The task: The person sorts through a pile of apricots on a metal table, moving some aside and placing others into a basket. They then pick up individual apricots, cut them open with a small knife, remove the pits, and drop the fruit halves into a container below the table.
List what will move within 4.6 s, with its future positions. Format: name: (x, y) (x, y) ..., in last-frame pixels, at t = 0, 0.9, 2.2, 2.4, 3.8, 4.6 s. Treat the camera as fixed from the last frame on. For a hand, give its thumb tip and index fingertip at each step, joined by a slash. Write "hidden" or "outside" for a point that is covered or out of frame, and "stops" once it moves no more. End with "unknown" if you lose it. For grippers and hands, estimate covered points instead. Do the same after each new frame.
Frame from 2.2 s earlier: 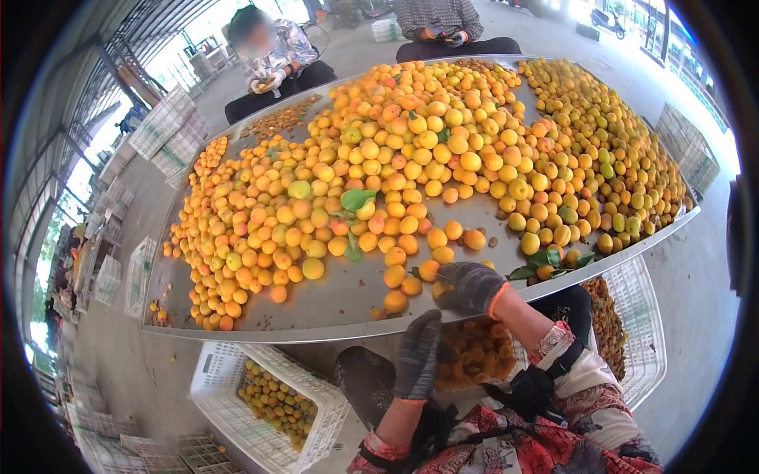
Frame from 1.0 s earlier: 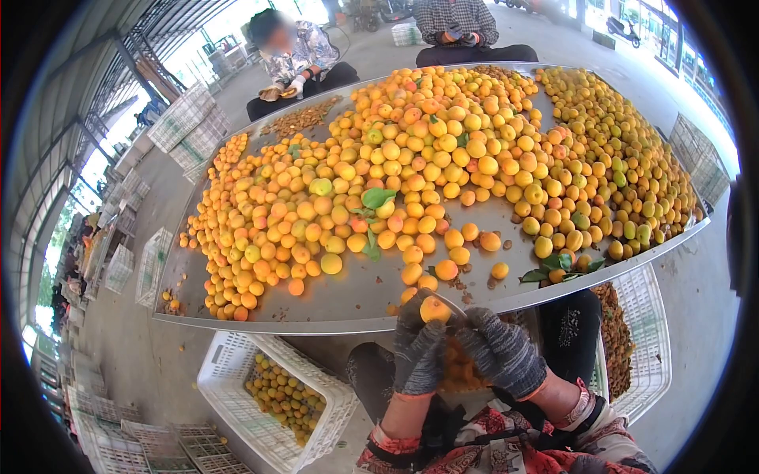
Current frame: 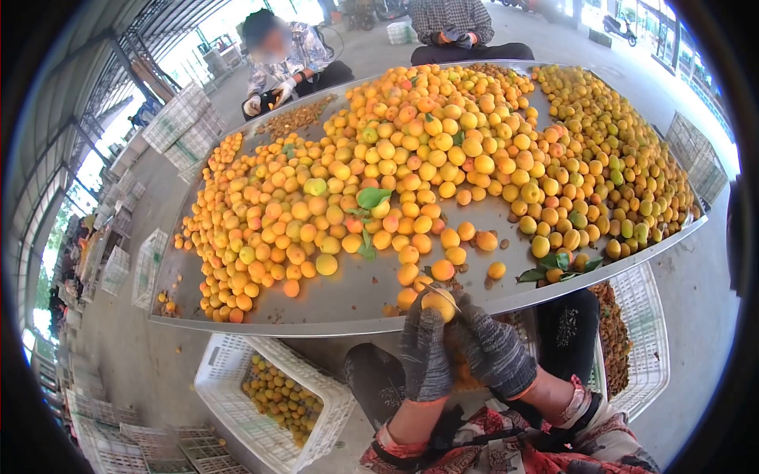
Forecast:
small curved knife with red handle: (457, 308) (469, 296) (462, 289) (463, 291) (485, 321) (538, 248)
orange apricot: (438, 306) (453, 298) (443, 279) (448, 287) (415, 303) (459, 309)
left hand: (440, 314)/(438, 294) (450, 301)/(447, 281) (441, 285)/(443, 276) (453, 293)/(448, 277) (402, 296)/(421, 285) (439, 296)/(462, 283)
right hand: (464, 344)/(454, 318) (488, 334)/(475, 307) (473, 325)/(464, 295) (473, 331)/(463, 308) (473, 333)/(475, 311) (520, 244)/(514, 229)

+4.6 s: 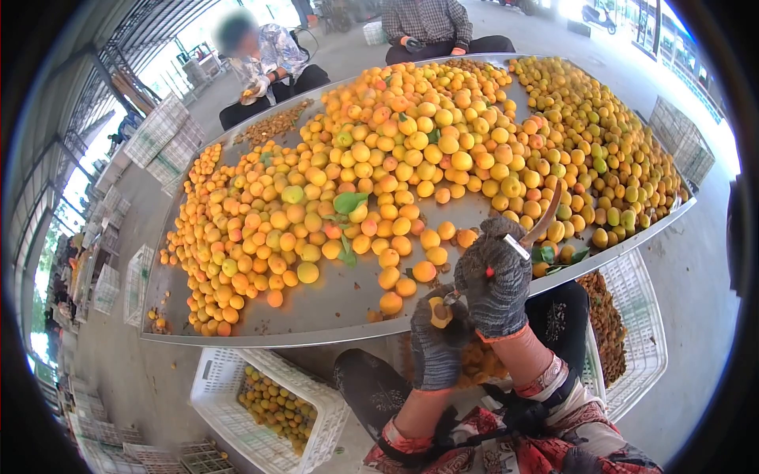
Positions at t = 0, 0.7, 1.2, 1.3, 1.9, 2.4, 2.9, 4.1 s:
small curved knife with red handle: (517, 246) (481, 228) (439, 244) (430, 268) (437, 272) (432, 277) (466, 259) (426, 313)
orange apricot: (440, 312) (425, 273) (416, 270) (417, 272) (422, 278) (437, 299) (455, 323) hidden
left hand: (418, 301)/(442, 286) (428, 268)/(441, 272) (395, 258)/(416, 259) (396, 257)/(417, 258) (407, 273)/(419, 273) (410, 269)/(422, 275) (457, 324)/(447, 304) (407, 314)/(394, 285)
right hand: (497, 244)/(491, 228) (464, 236)/(458, 221) (430, 261)/(423, 236) (432, 282)/(418, 255) (434, 298)/(429, 271) (435, 307)/(423, 272) (464, 276)/(465, 255) (442, 340)/(436, 314)

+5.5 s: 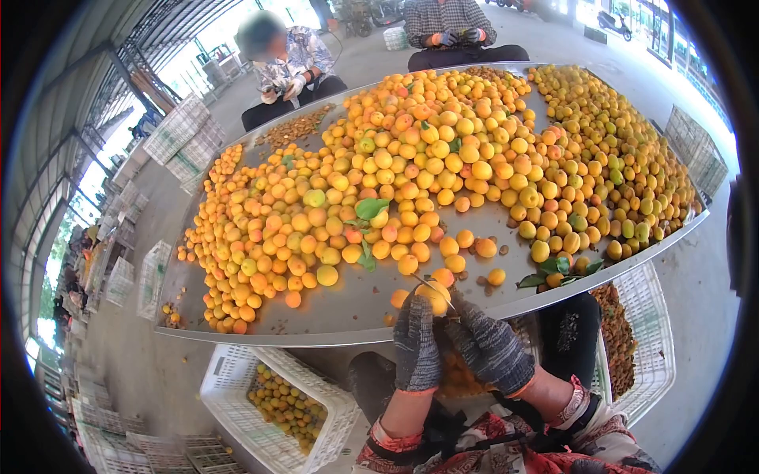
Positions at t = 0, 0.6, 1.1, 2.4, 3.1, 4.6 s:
small curved knife with red handle: (452, 308) (453, 322) (462, 306) (522, 249) (465, 227) (451, 301)
orange apricot: (433, 299) (416, 298) (450, 319) (455, 319) (426, 278) hidden
left hand: (424, 301)/(427, 289) (411, 301)/(419, 292) (447, 327)/(444, 307) (455, 306)/(461, 296) (408, 267)/(425, 261) (408, 301)/(403, 280)
right hand: (459, 340)/(452, 310) (471, 347)/(460, 329) (456, 341)/(451, 292) (497, 254)/(504, 234) (454, 235)/(452, 219) (458, 327)/(457, 300)

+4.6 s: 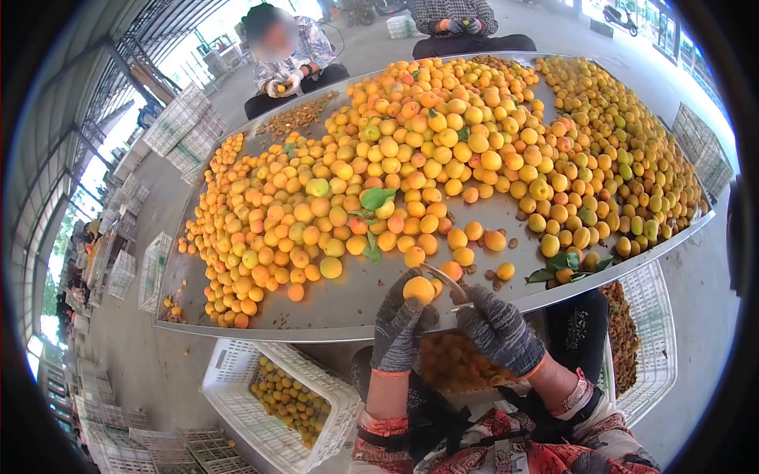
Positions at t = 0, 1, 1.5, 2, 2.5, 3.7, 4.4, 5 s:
orange apricot: (419, 290) (439, 300) (441, 285) (446, 288) (448, 289) (442, 282) (447, 289) (442, 282)
left hand: (417, 298)/(412, 275) (445, 310)/(433, 287) (440, 295)/(439, 281) (441, 292)/(440, 277) (442, 290)/(435, 272) (429, 285)/(438, 277) (436, 286)/(438, 281) (431, 279)/(439, 280)
right hand: (469, 325)/(468, 297) (462, 339)/(457, 320) (463, 332)/(458, 309) (471, 328)/(464, 306) (473, 327)/(465, 309) (458, 328)/(453, 295) (463, 329)/(453, 308) (458, 327)/(449, 301)

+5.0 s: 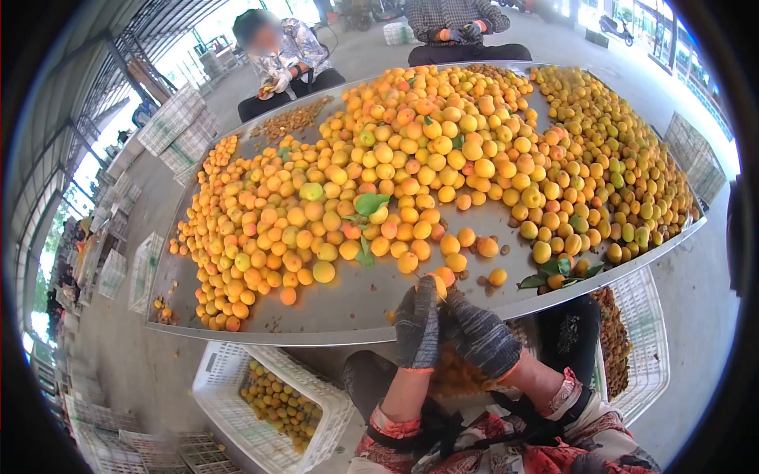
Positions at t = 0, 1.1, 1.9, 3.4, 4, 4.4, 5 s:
small curved knife with red handle: (444, 301) (496, 292) (499, 288) (524, 287) (529, 262) (532, 269) (507, 237)
orange apricot: (436, 287) (474, 310) (467, 303) (463, 316) stops
left hand: (425, 284)/(433, 285) (444, 335)/(448, 325) (460, 315)/(456, 295) (449, 314)/(448, 299) (453, 317)/(439, 295) (457, 309)/(454, 296) (455, 300)/(443, 283)
right hand: (452, 331)/(443, 306) (489, 310)/(481, 296) (487, 299)/(479, 289) (488, 286)/(499, 264) (502, 257)/(508, 244) (505, 262)/(509, 248) (488, 244)/(483, 234)

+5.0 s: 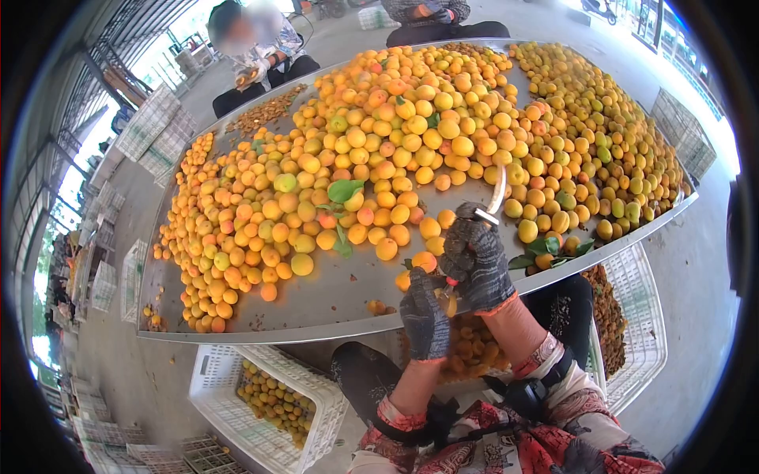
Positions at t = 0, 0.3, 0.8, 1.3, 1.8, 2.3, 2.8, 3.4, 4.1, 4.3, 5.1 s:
small curved knife with red handle: (487, 218) (493, 224) (432, 298) (439, 293) (439, 287) (435, 292) (439, 292) (450, 280) (448, 278) (446, 274) (458, 240)
orange apricot: (446, 301) (436, 295) (431, 297) (426, 299) hidden hidden hidden (439, 275) hidden hidden (421, 267)
left hand: (437, 287)/(423, 270) (403, 267)/(424, 264) (395, 271)/(414, 271) (442, 295)/(426, 280) (434, 289)/(422, 266) (415, 275)/(418, 273) (443, 283)/(421, 266) (425, 281)/(427, 271) (425, 270)/(426, 263) (427, 271)/(424, 263) (407, 262)/(420, 255)
right hand: (466, 227)/(461, 216) (479, 223)/(476, 215) (434, 310)/(418, 281) (440, 317)/(429, 281) (444, 313)/(428, 274) (445, 319)/(428, 278) (442, 315)/(428, 278) (437, 301)/(431, 270) (446, 305)/(438, 261) (444, 300)/(438, 258) (443, 241)/(443, 229)

